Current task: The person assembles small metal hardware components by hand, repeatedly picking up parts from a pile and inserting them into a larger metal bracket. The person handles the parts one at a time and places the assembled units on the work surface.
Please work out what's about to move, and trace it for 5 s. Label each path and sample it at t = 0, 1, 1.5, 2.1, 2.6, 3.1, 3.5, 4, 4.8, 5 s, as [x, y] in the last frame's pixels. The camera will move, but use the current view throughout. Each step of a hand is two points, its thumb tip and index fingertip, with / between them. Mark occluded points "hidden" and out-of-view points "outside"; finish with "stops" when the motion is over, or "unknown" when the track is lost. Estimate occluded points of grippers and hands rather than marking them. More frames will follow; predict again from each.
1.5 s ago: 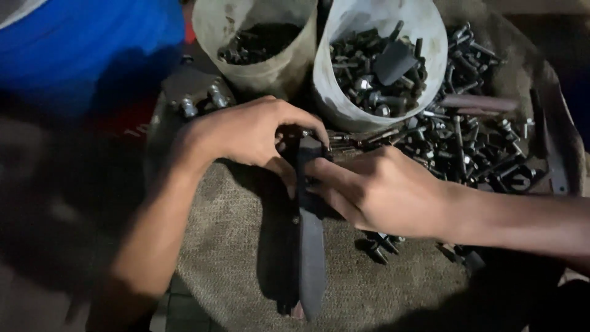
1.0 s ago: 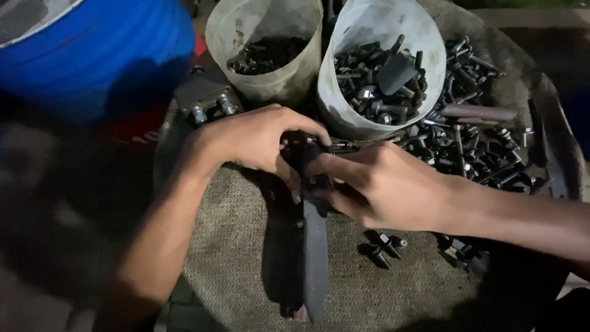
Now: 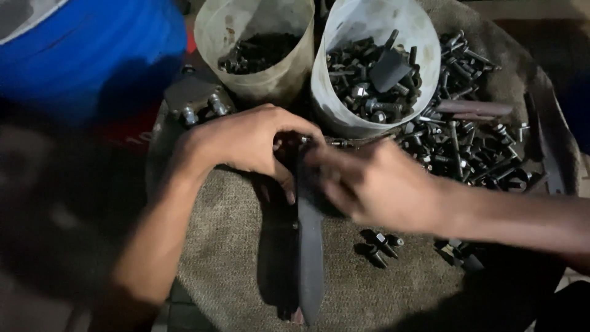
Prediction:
small dark flat metal piece: [314, 172] [310, 201] [312, 179] [312, 176] [314, 169] [312, 175] [315, 165] stops
left hand: [293, 202]/[325, 159] [294, 203]/[325, 158] [296, 198]/[324, 152] [298, 196]/[329, 144] [294, 199]/[325, 151] [295, 199]/[324, 152] [295, 199]/[318, 164] [296, 202]/[325, 156] stops
right hand: [331, 177]/[308, 165] [320, 204]/[299, 185] [323, 184]/[305, 180] [315, 184]/[302, 174] [322, 174]/[306, 164] [333, 178]/[306, 168] [325, 171]/[308, 154] [338, 193]/[302, 185] [342, 192]/[305, 182] [327, 170]/[309, 152]

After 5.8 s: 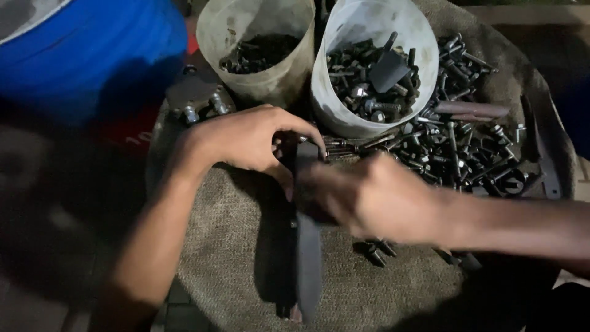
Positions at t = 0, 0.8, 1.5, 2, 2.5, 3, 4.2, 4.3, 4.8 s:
small dark flat metal piece: hidden [309, 197] [316, 166] [318, 159] hidden hidden [308, 186] [312, 179] [317, 165]
left hand: [294, 197]/[324, 154] [296, 199]/[322, 158] [297, 198]/[324, 150] [296, 199]/[320, 133] [300, 198]/[328, 152] [302, 197]/[325, 157] [296, 199]/[323, 158] [294, 195]/[322, 147] [297, 192]/[326, 154]
right hand: [332, 190]/[305, 189] [327, 197]/[299, 185] [321, 174]/[312, 156] [320, 169]/[313, 153] [337, 185]/[309, 169] [339, 184]/[308, 193] [328, 187]/[303, 172] [349, 169]/[306, 163] [325, 170]/[315, 155]

